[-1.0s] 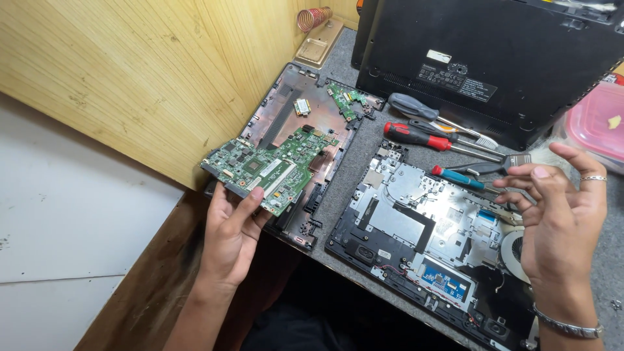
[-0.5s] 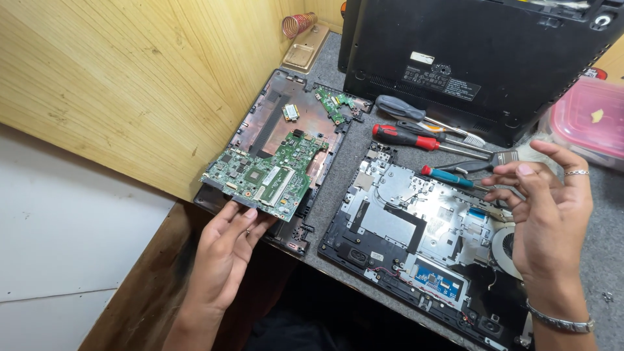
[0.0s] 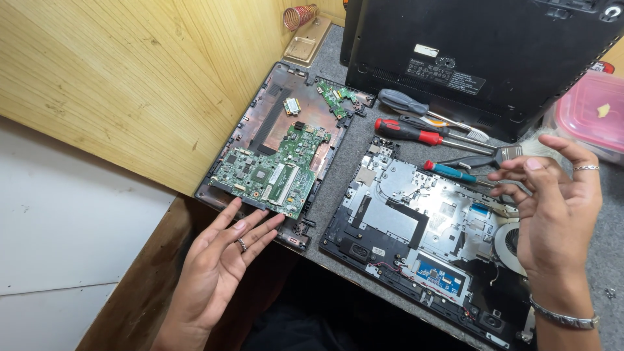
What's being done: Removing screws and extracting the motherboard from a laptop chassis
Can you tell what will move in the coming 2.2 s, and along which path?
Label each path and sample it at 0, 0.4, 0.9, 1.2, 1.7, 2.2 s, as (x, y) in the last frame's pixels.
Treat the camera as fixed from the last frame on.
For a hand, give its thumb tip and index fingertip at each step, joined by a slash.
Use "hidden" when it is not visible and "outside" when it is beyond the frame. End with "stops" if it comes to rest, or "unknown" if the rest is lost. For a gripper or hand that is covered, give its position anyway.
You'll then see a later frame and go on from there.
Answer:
left hand: (241, 223)/(237, 196) (241, 238)/(251, 208) (390, 241)/(394, 240) (416, 220)/(415, 221) (417, 221)/(414, 225) (417, 224)/(414, 227)
right hand: (529, 161)/(546, 142) (534, 161)/(552, 142) (580, 253)/(569, 248) (535, 285)/(555, 254) (526, 275)/(545, 225) (525, 274)/(557, 228)

